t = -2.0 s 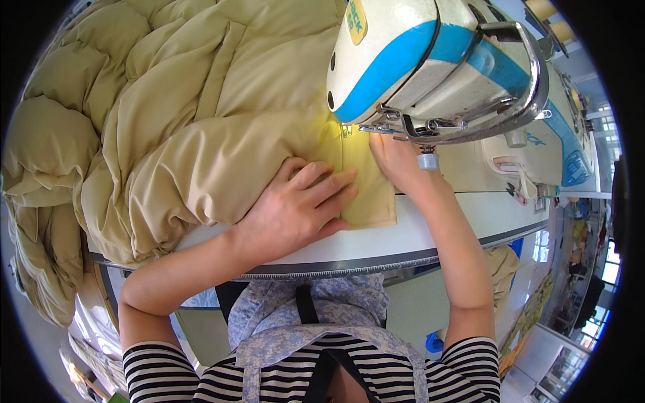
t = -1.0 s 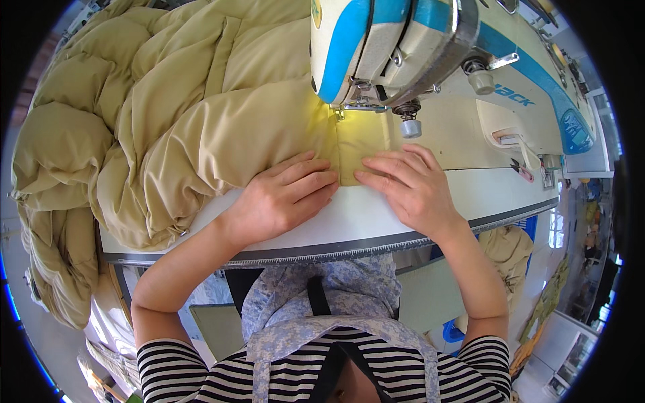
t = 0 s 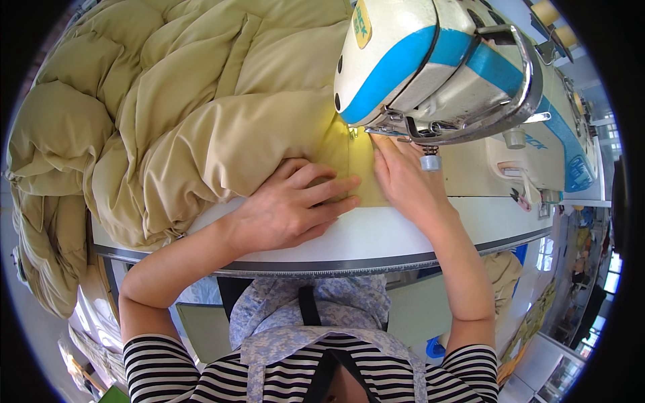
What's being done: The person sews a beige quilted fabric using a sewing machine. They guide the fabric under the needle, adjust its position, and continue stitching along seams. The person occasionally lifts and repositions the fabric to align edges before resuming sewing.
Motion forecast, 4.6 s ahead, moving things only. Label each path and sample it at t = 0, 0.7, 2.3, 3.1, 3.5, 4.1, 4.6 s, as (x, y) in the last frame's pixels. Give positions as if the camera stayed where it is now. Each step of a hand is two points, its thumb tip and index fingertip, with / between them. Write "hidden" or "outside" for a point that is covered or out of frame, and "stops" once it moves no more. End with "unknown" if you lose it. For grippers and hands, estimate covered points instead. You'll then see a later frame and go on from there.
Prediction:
beige quilted jacket: (227, 116) (228, 103) (220, 82) (220, 72) (214, 68) (161, 77) (154, 151)
left hand: (323, 222)/(352, 202) (328, 193)/(357, 174) (328, 157)/(354, 145) (318, 138)/(332, 134) (321, 136)/(333, 134) (287, 54)/(271, 29) (145, 237)/(149, 216)
right hand: (378, 151)/(378, 147) (379, 138)/(388, 144) (375, 138)/(382, 113) (379, 133)/(383, 131) (379, 132)/(379, 119) (411, 126)/(411, 119) (341, 256)/(324, 243)

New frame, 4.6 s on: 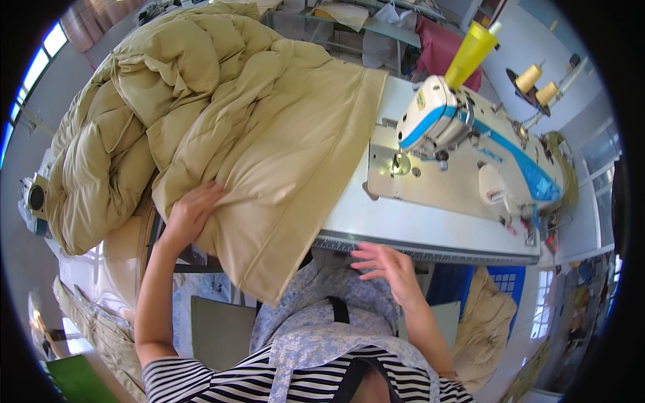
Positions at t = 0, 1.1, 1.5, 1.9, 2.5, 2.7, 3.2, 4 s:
beige quilted jacket: (252, 141) (260, 177) (258, 163) (252, 162) (241, 157) (250, 155) (264, 169) (244, 173)
left hand: (213, 206)/(224, 190) (250, 164)/(248, 139) (244, 174)/(243, 147) (214, 214)/(213, 182) (239, 146)/(229, 121) (232, 131)/(220, 123) (176, 143)/(179, 133) (219, 159)/(208, 166)
right hand: (380, 246)/(364, 243) (311, 280)/(305, 279) (315, 265)/(305, 258) (285, 310)/(278, 292) (311, 276)/(301, 273) (313, 291)/(305, 286) (330, 290)/(328, 287) (347, 240)/(345, 237)

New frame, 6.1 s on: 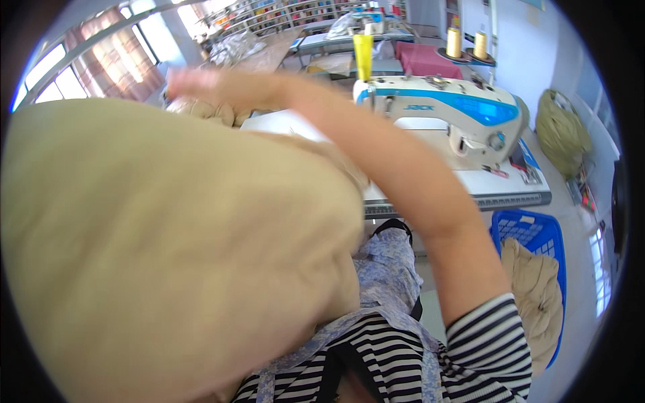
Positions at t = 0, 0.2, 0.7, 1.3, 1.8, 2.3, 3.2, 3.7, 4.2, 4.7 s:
beige quilted jacket: (192, 237) (234, 274) (367, 268) (357, 227) (362, 216) (365, 221) (365, 232) (366, 237) (364, 237) (356, 224)
right hand: (164, 90)/(160, 95) (262, 221)/(254, 217) (468, 213)/(463, 214) (420, 152)/(426, 151) (400, 141)/(406, 136) (388, 145)/(397, 144) (381, 159)/(390, 156) (381, 161)/(398, 160) (379, 160)/(398, 159) (390, 159)/(399, 158)

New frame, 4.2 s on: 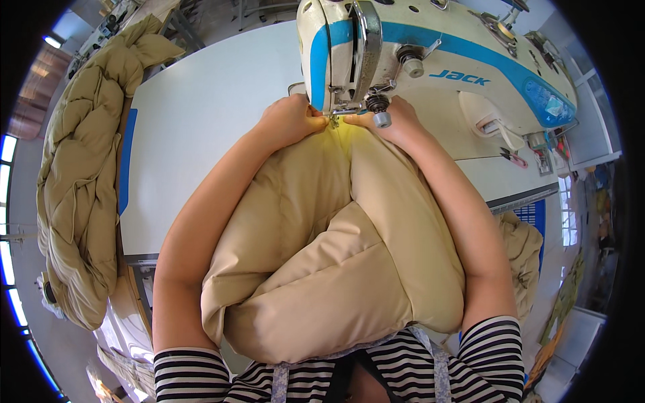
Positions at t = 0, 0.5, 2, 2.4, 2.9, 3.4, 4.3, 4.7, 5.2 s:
beige quilted jacket: (333, 247) (324, 258) (321, 332) (320, 317) (332, 271) (337, 247) (340, 243) (341, 241) (344, 228)
left hand: (325, 124)/(312, 120) (282, 127)/(287, 153) (306, 206)/(301, 192) (329, 199)/(316, 184) (325, 154)/(310, 157) (327, 133)/(311, 135) (328, 125)/(313, 128) (328, 126)/(312, 128) (323, 124)/(310, 126)
right hand: (344, 121)/(373, 114) (372, 143)/(384, 133) (379, 217)/(397, 200) (369, 192)/(391, 176) (351, 150)/(364, 145) (357, 124)/(367, 124) (354, 115)/(370, 113) (353, 115)/(367, 111) (363, 113)/(373, 114)

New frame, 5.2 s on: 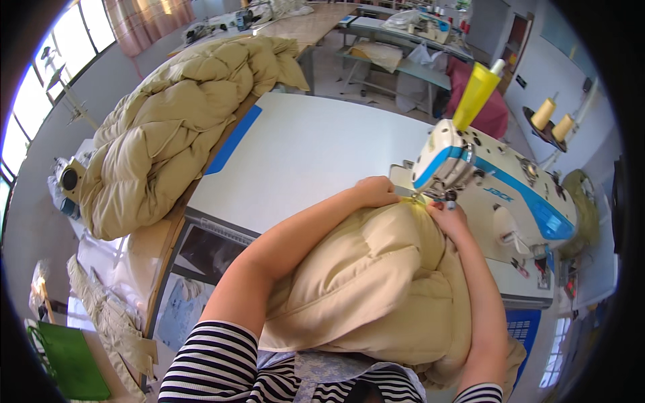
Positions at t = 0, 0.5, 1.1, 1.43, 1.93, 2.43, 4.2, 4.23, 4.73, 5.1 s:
beige quilted jacket: (378, 284) (374, 286) (375, 290) (372, 288) (373, 290) (371, 290) (395, 357) (396, 356) (384, 362) (367, 336)
left hand: (399, 201)/(387, 199) (394, 196)/(381, 197) (397, 199)/(387, 195) (390, 213)/(403, 218) (391, 215)/(404, 216) (391, 214)/(404, 216) (462, 273)/(449, 278) (458, 274)/(445, 279) (421, 330)/(394, 280) (385, 267)/(383, 253)
right hand: (427, 205)/(432, 208) (419, 204)/(428, 209) (417, 205)/(424, 204) (414, 204)/(427, 206) (411, 204)/(431, 211) (412, 203)/(429, 209) (469, 363)/(474, 356) (466, 351)/(474, 345) (476, 342)/(498, 334) (459, 296)/(469, 290)

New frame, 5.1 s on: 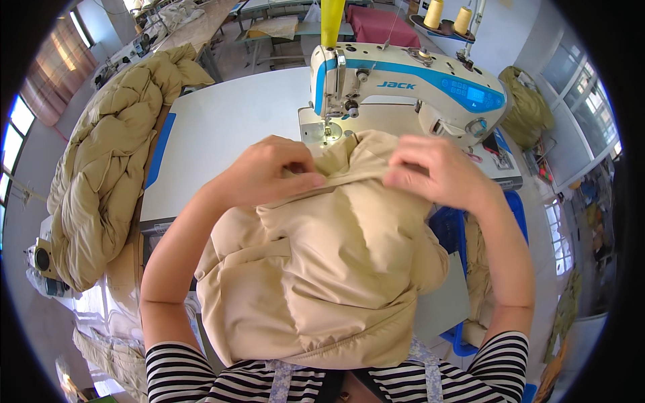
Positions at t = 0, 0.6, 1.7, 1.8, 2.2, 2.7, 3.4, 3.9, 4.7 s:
beige quilted jacket: (322, 257) (317, 254) (335, 243) (340, 236) (345, 227) (349, 222) (347, 222) (329, 230) (156, 308)
left hand: (309, 186)/(304, 175) (332, 147)/(328, 149) (319, 146)/(310, 149) (321, 144)/(311, 146) (318, 138)/(306, 142) (310, 135)/(308, 132) (313, 133)/(309, 131) (313, 121)/(313, 148) unknown
right hand: (390, 181)/(403, 176) (378, 140)/(367, 152) (337, 155)/(345, 155) (337, 153)/(346, 154) (334, 145)/(349, 154) (336, 135)/(350, 149) (334, 138)/(346, 147) (339, 150)/(350, 157) unknown

